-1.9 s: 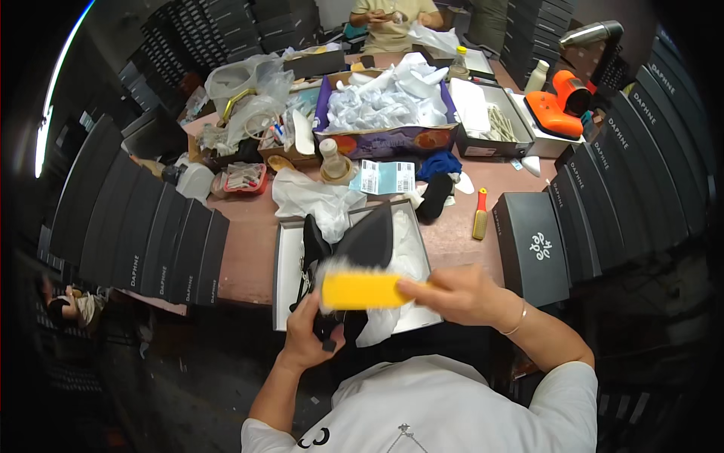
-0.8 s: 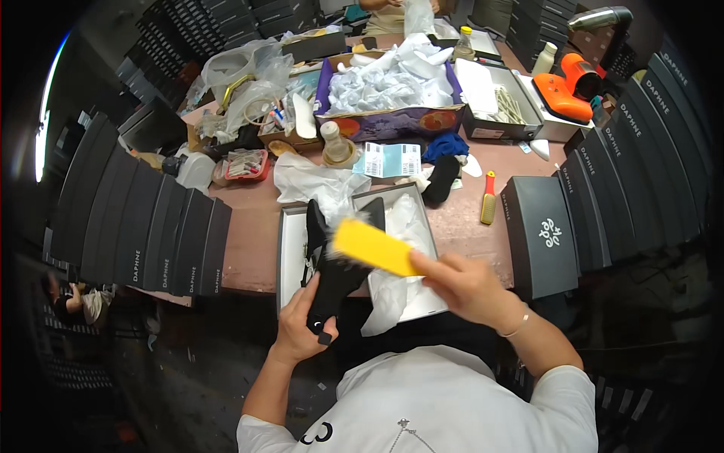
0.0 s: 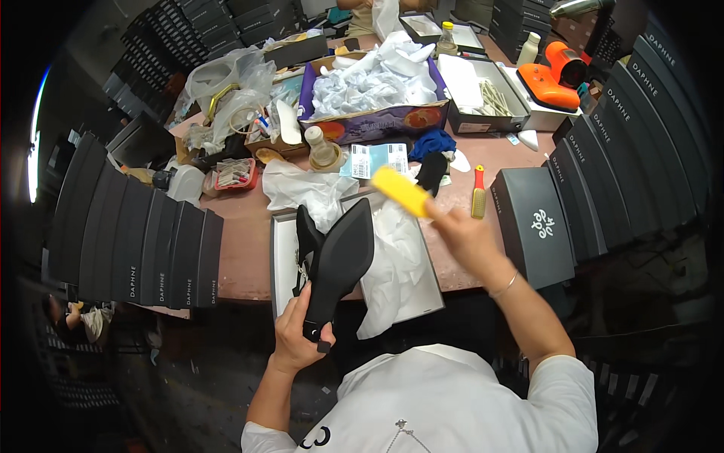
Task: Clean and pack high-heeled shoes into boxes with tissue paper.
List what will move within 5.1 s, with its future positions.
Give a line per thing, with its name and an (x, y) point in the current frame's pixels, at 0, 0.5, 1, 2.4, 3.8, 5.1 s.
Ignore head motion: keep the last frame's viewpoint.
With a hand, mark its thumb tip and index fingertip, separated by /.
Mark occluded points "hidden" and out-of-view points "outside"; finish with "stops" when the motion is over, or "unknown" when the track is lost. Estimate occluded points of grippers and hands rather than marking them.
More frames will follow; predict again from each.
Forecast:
black high-heeled shoe: (337, 266) (346, 256) (367, 274) (355, 250) (380, 316) (332, 265)
yellow shoe brush: (409, 196) (450, 231) (469, 234) (469, 234) (469, 234) (462, 196)
black sponge pad: (431, 172) (431, 172) (431, 172) (381, 147) (349, 270) (412, 206)
blue barcode label sheet: (377, 160) (377, 160) (377, 160) (358, 168) (364, 169) (364, 169)
left hand: (327, 327)/(310, 285) (337, 318)/(317, 274) (341, 261)/(373, 255) (324, 223)/(368, 226) (337, 279)/(379, 265) (270, 239)/(317, 226)
right hand: (434, 240)/(423, 212) (456, 253)/(460, 228) (374, 279)/(384, 229) (397, 160)/(388, 149) (360, 277)/(359, 274) (472, 221)/(473, 196)

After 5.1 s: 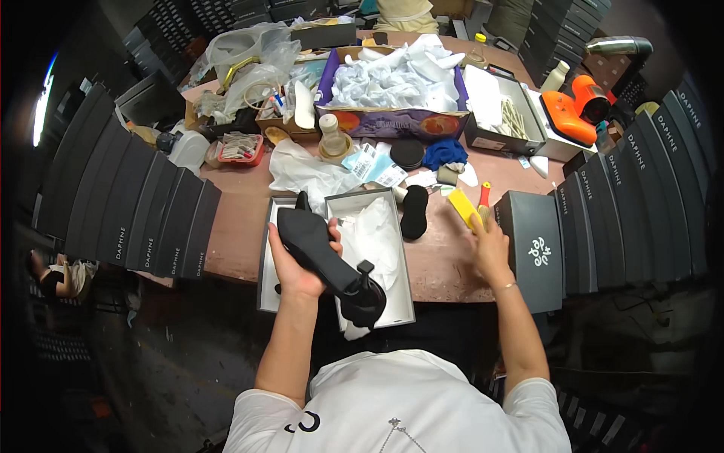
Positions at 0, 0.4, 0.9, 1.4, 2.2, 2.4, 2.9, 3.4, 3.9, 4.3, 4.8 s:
black high-heeled shoe: (326, 258) (301, 246) (318, 258) (319, 243) (347, 243) (317, 243) (346, 246) (374, 269) (369, 270) (371, 264) (371, 264)
yellow shoe brush: (467, 212) (481, 206) stops
black sponge pad: (414, 212) (431, 218) (384, 267) (348, 259) (418, 225) (431, 219) (465, 218) stops
thin black ankle strap with metal trim: hidden hidden hidden hidden hidden hidden hidden (409, 299) (467, 264) (422, 280) (307, 318)
left hand: (268, 221)/(318, 216) (254, 213)/(291, 211) (265, 222)/(313, 207) (285, 208)/(313, 213) (311, 215)/(363, 206) (277, 214)/(333, 193) (276, 223)/(326, 194) (369, 266)/(388, 275) (372, 268)/(382, 275) (402, 329)/(409, 316) (277, 290)/(282, 267)
right hand: (471, 237)/(477, 213) (431, 232)/(431, 206) (408, 298)/(392, 271) (372, 291)/(353, 268) (398, 284)/(375, 265) (432, 252)/(430, 221) (410, 308)/(436, 228) (409, 331)/(414, 325) (473, 288)/(476, 294) (413, 309)/(415, 301) (347, 331)/(338, 312)

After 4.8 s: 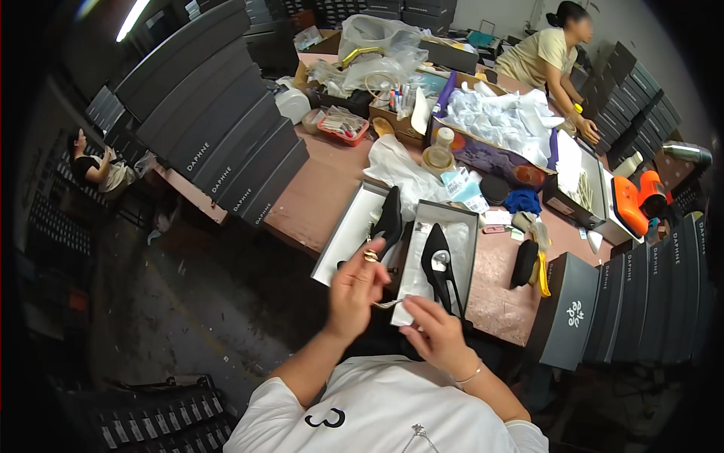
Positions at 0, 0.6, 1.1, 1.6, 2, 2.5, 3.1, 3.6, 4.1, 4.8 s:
thin black ankle strap with metal trim: (381, 297) (410, 305) (406, 306) (404, 306) (413, 305) (413, 309) (415, 310) (412, 312) (414, 318) (409, 321)
left hand: (368, 261)/(378, 242) (427, 323)/(426, 319) (409, 307)/(405, 306) (409, 308)/(408, 306) (411, 308)/(409, 308) (412, 310)/(410, 312) (414, 316)/(412, 312) (415, 315)/(415, 314) (415, 322)/(414, 318) (410, 317)/(412, 325)
right hand: (409, 322)/(410, 302) (443, 311)/(442, 300) (423, 293)/(422, 288) (422, 294)/(420, 293) (427, 290)/(425, 290) (423, 295)/(422, 294) (423, 300)/(422, 299) stops

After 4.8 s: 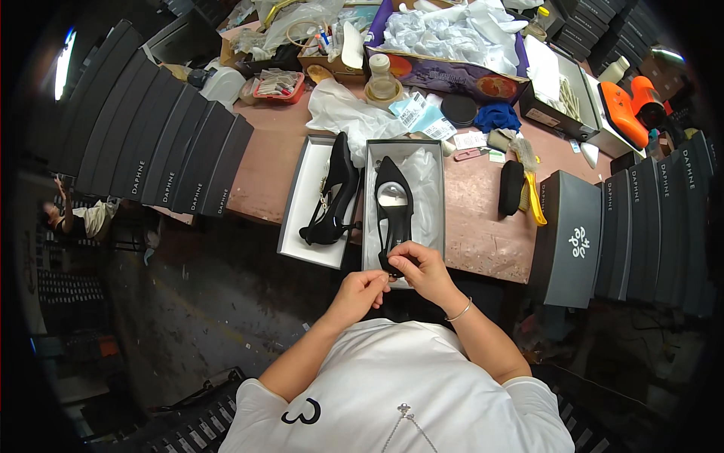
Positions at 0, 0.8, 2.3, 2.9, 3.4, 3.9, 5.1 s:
black high-heeled shoe: (394, 212) (393, 211) (398, 213) (382, 209) (366, 220) stops
black high-heeled shoe: (334, 191) (334, 191) (334, 191) (334, 191) (334, 191) (337, 179) (330, 214)
thin black ankle strap with metal trim: (390, 276) (398, 253) (419, 263) (412, 261) (428, 262) (367, 266) (367, 266)
left hand: (386, 275)/(391, 282) (400, 269)/(396, 251) (411, 272)/(412, 257) (411, 273)/(402, 261) (384, 271)/(375, 237) (311, 226)/(310, 215) (318, 263)/(326, 254)
right hand: (392, 258)/(391, 257) (403, 254)/(402, 252) (424, 265)/(426, 259) (416, 261)/(418, 256) (444, 245)/(440, 219) (341, 231)/(326, 213) (342, 263)/(351, 259)

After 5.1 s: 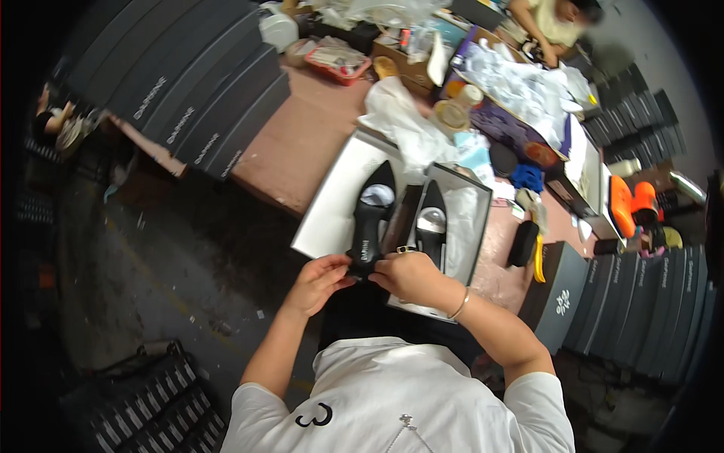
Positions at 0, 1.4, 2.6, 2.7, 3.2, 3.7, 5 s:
black high-heeled shoe: (430, 232) (430, 232) (430, 232) (430, 232) (434, 241) (530, 213) (498, 196)
black high-heeled shoe: (371, 223) (369, 228) (366, 225) (365, 219) (370, 219) (420, 185) (426, 242)
thin black ankle strap with metal trim: (415, 291) (415, 291) (415, 291) (415, 291) (415, 291) (496, 253) hidden
left hand: (342, 271)/(350, 262) (373, 197)/(368, 183) (367, 197)/(365, 182) (356, 196)/(349, 176) (350, 231)/(377, 216) (407, 217)/(428, 197) (431, 235)/(433, 235)
right hand: (374, 279)/(381, 275) (392, 199)/(394, 196) (381, 195)/(382, 174) (404, 196)/(403, 168) (435, 274)/(425, 257) (497, 245)/(496, 227) (509, 235)/(527, 231)

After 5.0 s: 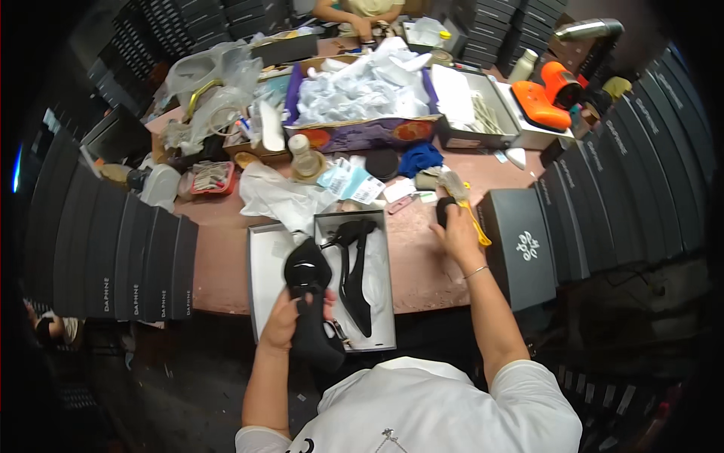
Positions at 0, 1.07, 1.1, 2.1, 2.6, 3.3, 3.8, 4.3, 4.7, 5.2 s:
black high-heeled shoe: (354, 275) (354, 275) (354, 275) (354, 275) (354, 275) (354, 276) (345, 298) (364, 288) (365, 284) (329, 278)
black high-heeled shoe: (311, 300) (321, 281) (327, 289) (318, 322) (294, 317) (274, 293) stops
black sponge pad: (446, 211) (317, 246) (323, 252) (347, 285) (369, 285) (390, 285) (431, 279) (389, 257) (376, 266) (435, 206)
left hand: (305, 296)/(324, 287) (343, 290)/(342, 274) (346, 293)/(346, 279) (328, 341)/(329, 318) (273, 289)/(300, 289) (356, 261)/(350, 254) (369, 285)/(346, 267) (386, 295)/(363, 269) (363, 300)/(346, 280) (350, 296)/(329, 271)
right hand: (432, 224)/(448, 208) (356, 256)/(337, 233) (359, 264)/(338, 245) (368, 300)/(341, 291) (333, 358)/(304, 347) (388, 278)/(384, 260) (431, 271)/(424, 252) (415, 275)/(395, 256) (406, 286)/(383, 276) (424, 232)/(424, 193)

